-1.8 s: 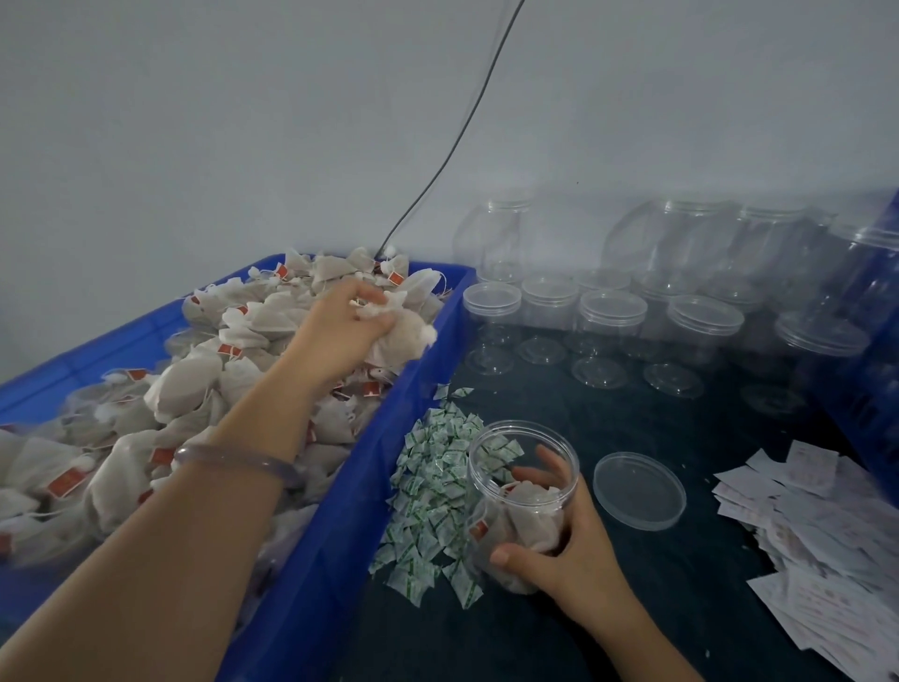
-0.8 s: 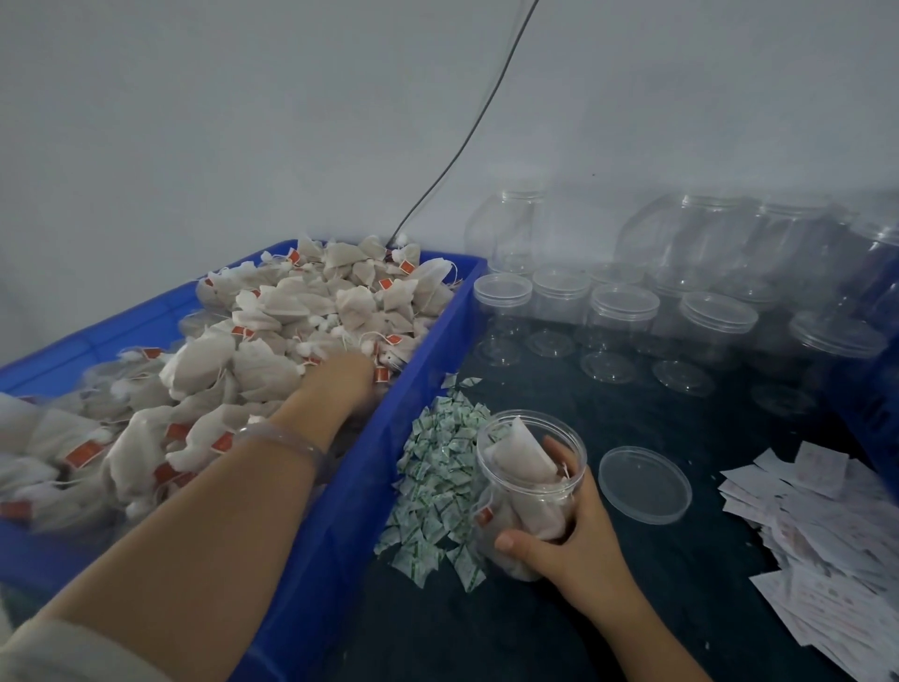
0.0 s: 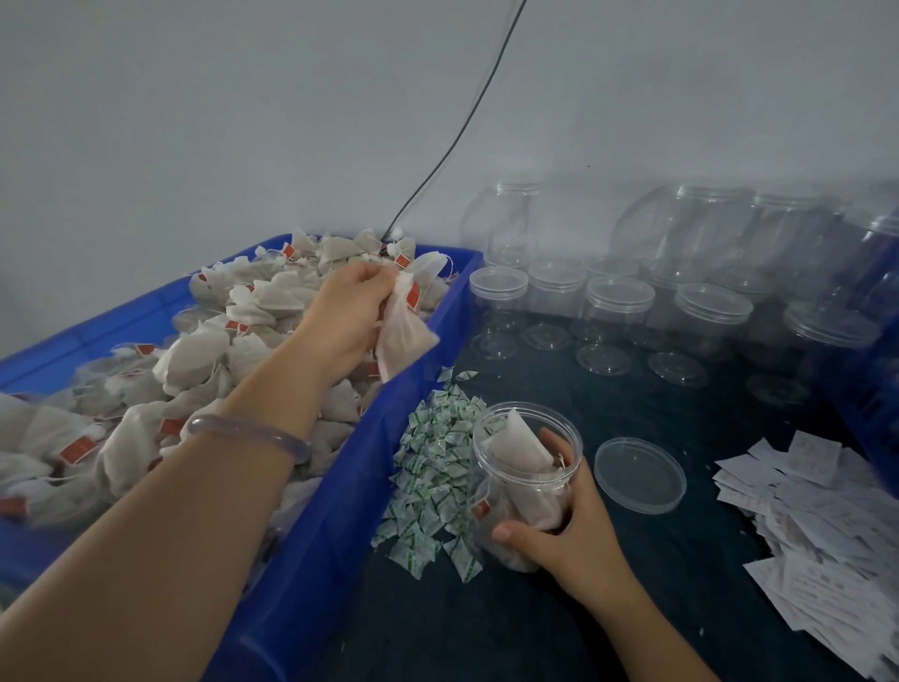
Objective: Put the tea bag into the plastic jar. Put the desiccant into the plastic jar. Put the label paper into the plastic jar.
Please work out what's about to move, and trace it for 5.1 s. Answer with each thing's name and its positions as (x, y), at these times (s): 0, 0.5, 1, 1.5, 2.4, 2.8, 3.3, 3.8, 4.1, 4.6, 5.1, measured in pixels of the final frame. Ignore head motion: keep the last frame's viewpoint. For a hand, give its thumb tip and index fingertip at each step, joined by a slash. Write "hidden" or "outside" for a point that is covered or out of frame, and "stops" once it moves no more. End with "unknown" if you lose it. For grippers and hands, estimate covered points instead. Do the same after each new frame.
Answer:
clear plastic jar: (523, 489) (526, 499) (585, 488) (626, 529) (628, 524) (624, 527) (622, 529) (623, 528) (623, 527) (625, 527) (620, 533)
white tea bag: (402, 335) (532, 460) (636, 521) stops
white label paper: hidden hidden hidden hidden hidden hidden hidden hidden (802, 523) (728, 433) (623, 495)
left hand: (395, 269)/(408, 281) (572, 438)/(575, 429) (519, 345)/(537, 331) (513, 463)/(492, 463) (616, 468)/(626, 421) (551, 460)/(628, 477) (550, 465)/(615, 468) (552, 467)/(617, 472) (556, 467)/(618, 478) (556, 464)/(619, 476) (557, 465)/(618, 484)
right hand: (493, 543)/(526, 437) (495, 542)/(525, 447) (547, 544)/(592, 431) (575, 582)/(632, 470) (578, 579)/(623, 467) (700, 497)/(631, 478) (814, 545)/(801, 537) (799, 508)/(802, 528) (766, 506)/(791, 520) (727, 412)/(732, 411) (618, 450)/(615, 426)

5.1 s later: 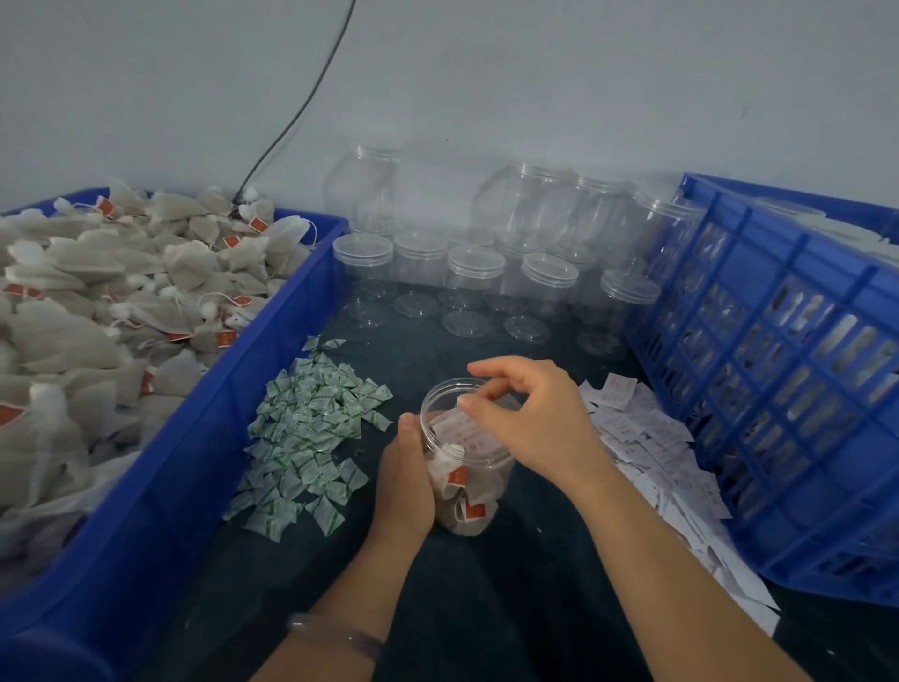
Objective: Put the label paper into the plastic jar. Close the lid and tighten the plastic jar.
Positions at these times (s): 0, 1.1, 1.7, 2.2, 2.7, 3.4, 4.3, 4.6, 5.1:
clear plastic jar: (465, 464) (456, 444) (455, 465) (458, 476) (458, 484) (456, 486) (454, 495) (461, 503) (461, 485)
clear plastic lid: hidden (501, 402) (451, 382) (442, 404) (445, 412) (433, 409) (445, 426) (439, 410) (441, 416)
left hand: (409, 411)/(467, 424) (391, 406)/(441, 415) (392, 407)/(440, 424) (395, 410)/(430, 422) (406, 409)/(429, 428) (401, 419)/(424, 429) (460, 438)/(444, 405) (424, 423)/(443, 445) (408, 412)/(455, 420)
right hand: (460, 391)/(458, 370) (490, 410)/(492, 371) (407, 423)/(426, 367) (395, 438)/(384, 375) (400, 451)/(390, 382) (381, 417)/(389, 378) (416, 459)/(374, 389) (391, 414)/(403, 365) (403, 445)/(372, 405)

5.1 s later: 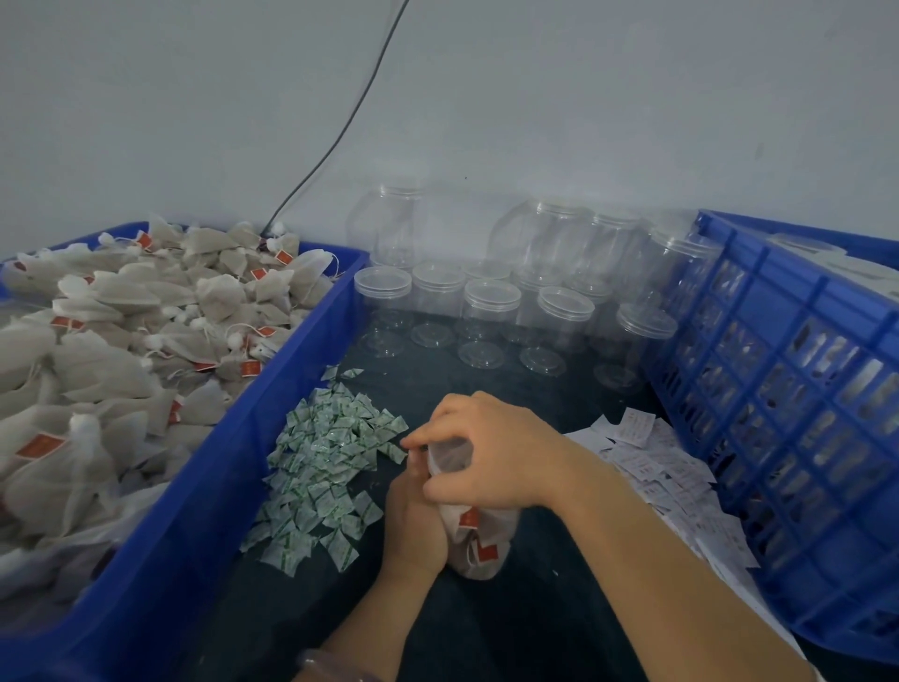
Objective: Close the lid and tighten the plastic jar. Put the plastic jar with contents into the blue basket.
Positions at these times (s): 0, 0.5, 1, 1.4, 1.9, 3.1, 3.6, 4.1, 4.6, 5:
clear plastic jar: (476, 523) (478, 549) (468, 518) (479, 543) (478, 545) (489, 522) (776, 400) outside outside outside
clear plastic lid: (458, 453) (464, 469) (473, 463) (466, 456) (465, 462) (482, 459) (800, 344) outside outside outside
left hand: (424, 447)/(471, 457) (442, 456)/(455, 478) (448, 464)/(456, 478) (431, 457)/(452, 474) (466, 470)/(466, 466) (526, 547)/(500, 482) unknown
right hand: (420, 482)/(390, 440) (434, 500)/(416, 408) (434, 518)/(462, 408) (412, 472)/(425, 406) (417, 481)/(427, 408) (431, 472)/(456, 410) (757, 367)/(756, 283) outside outside outside

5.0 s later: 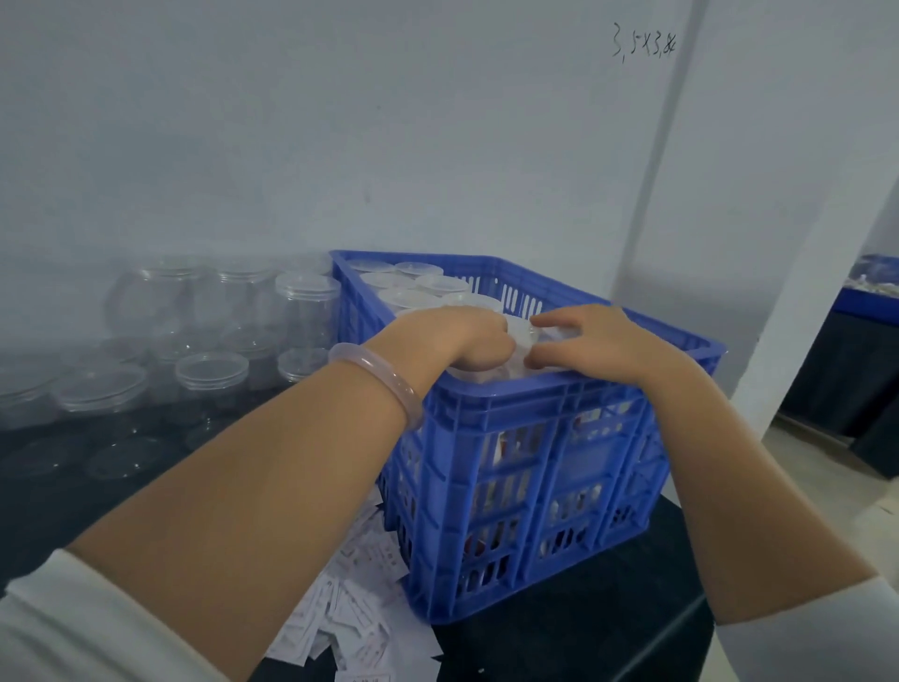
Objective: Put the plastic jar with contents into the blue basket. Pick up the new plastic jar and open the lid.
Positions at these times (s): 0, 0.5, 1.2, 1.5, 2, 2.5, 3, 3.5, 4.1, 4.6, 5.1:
clear plastic jar: (553, 357) (537, 368) (559, 371) (559, 371) hidden hidden hidden hidden hidden hidden hidden
clear plastic lid: (556, 333) (540, 348) (557, 354) (557, 354) hidden hidden hidden hidden hidden hidden hidden
clear plastic jar: (309, 315) (309, 315) (309, 315) (309, 315) (301, 314) (264, 338) (176, 372) outside outside outside outside
clear plastic lid: (308, 284) (308, 284) (308, 284) (308, 284) (300, 286) (262, 296) (175, 318) outside outside outside outside
left hand: (499, 337)/(498, 335) (498, 337)/(527, 346) (339, 260)/(386, 252) (190, 387)/(196, 351) (184, 443)/(180, 399) (238, 356)/(208, 297) (217, 388)/(157, 305) outside outside outside outside
right hand: (520, 357)/(523, 317) (524, 355)/(512, 359) (353, 266)/(362, 257) (230, 398)/(231, 392) (282, 302)/(322, 279) (236, 319)/(275, 294) (130, 356)/(197, 298) outside outside outside outside

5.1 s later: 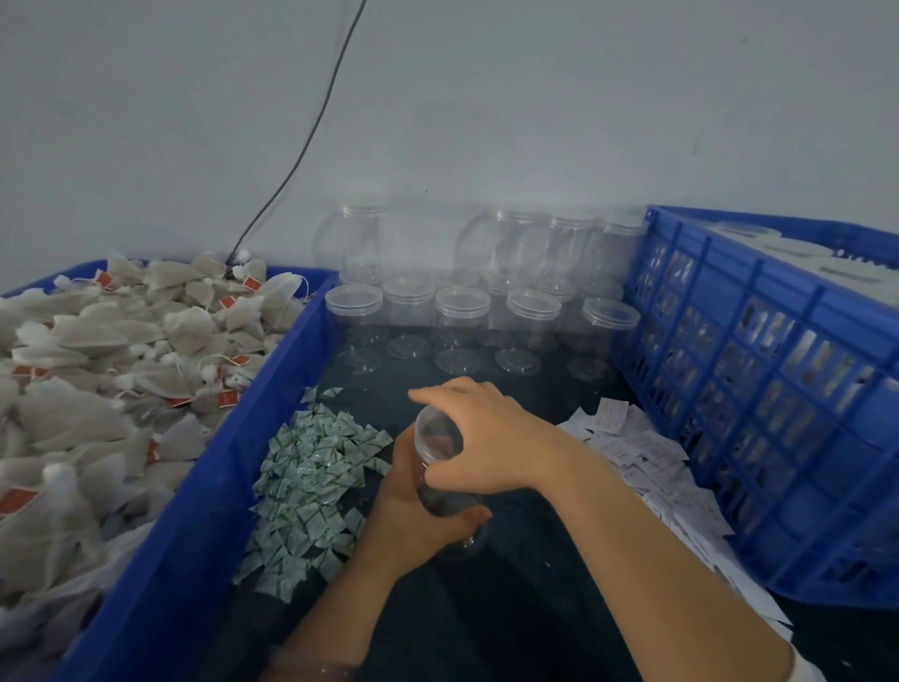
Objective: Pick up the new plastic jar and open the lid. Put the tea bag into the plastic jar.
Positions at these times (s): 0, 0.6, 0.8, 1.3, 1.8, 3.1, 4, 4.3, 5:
clear plastic jar: (452, 499) (454, 491) (459, 478) (456, 473) (397, 425) (325, 437) (323, 441) (318, 442) (314, 446)
clear plastic lid: (442, 433) (440, 410) (522, 369) (507, 462) (498, 463) stops
white tea bag: hidden hidden hidden hidden hidden (215, 337) (207, 359) (229, 308) (257, 356)
left hand: (486, 514)/(443, 428) (486, 509)/(443, 424) (485, 512)/(439, 420) (486, 516)/(439, 413) (441, 436)/(387, 362) (228, 316)/(202, 340) (228, 266)/(244, 263) (216, 180)/(227, 174) (299, 245)/(317, 242)
right hand: (417, 472)/(407, 386) (391, 432)/(425, 362) (512, 325)/(526, 302) (516, 437)/(505, 419) (415, 437)/(414, 370) (289, 509)/(351, 404) (286, 512)/(344, 405) (284, 515)/(337, 406) (284, 520)/(337, 408)

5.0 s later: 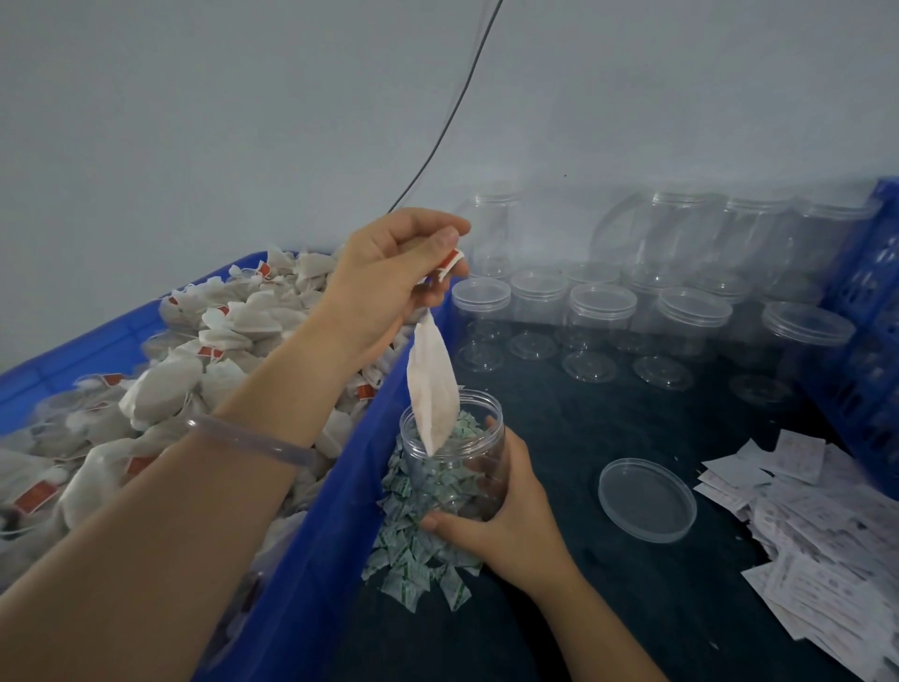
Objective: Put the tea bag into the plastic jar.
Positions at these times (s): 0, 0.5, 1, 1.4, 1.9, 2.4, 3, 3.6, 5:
clear plastic jar: (454, 464) (462, 460) (466, 458) (465, 457) (472, 454) (466, 459) stops
white tea bag: (431, 384) (470, 403) (468, 458) (458, 470) (458, 470) (458, 470) (458, 470) hidden hidden
white tea bag: hidden hidden hidden hidden (351, 399) (444, 490) (444, 490) (444, 490) hidden
white tea bag: hidden hidden hidden hidden hidden hidden (345, 410) (465, 405) (459, 460)
left hand: (444, 239)/(465, 236) (492, 280)/(509, 281) (490, 349)/(483, 365) (452, 351)/(459, 344) (340, 422)/(345, 408) (443, 394)/(482, 381) (356, 391)/(345, 396) (490, 379)/(480, 364) (346, 351)/(374, 349)

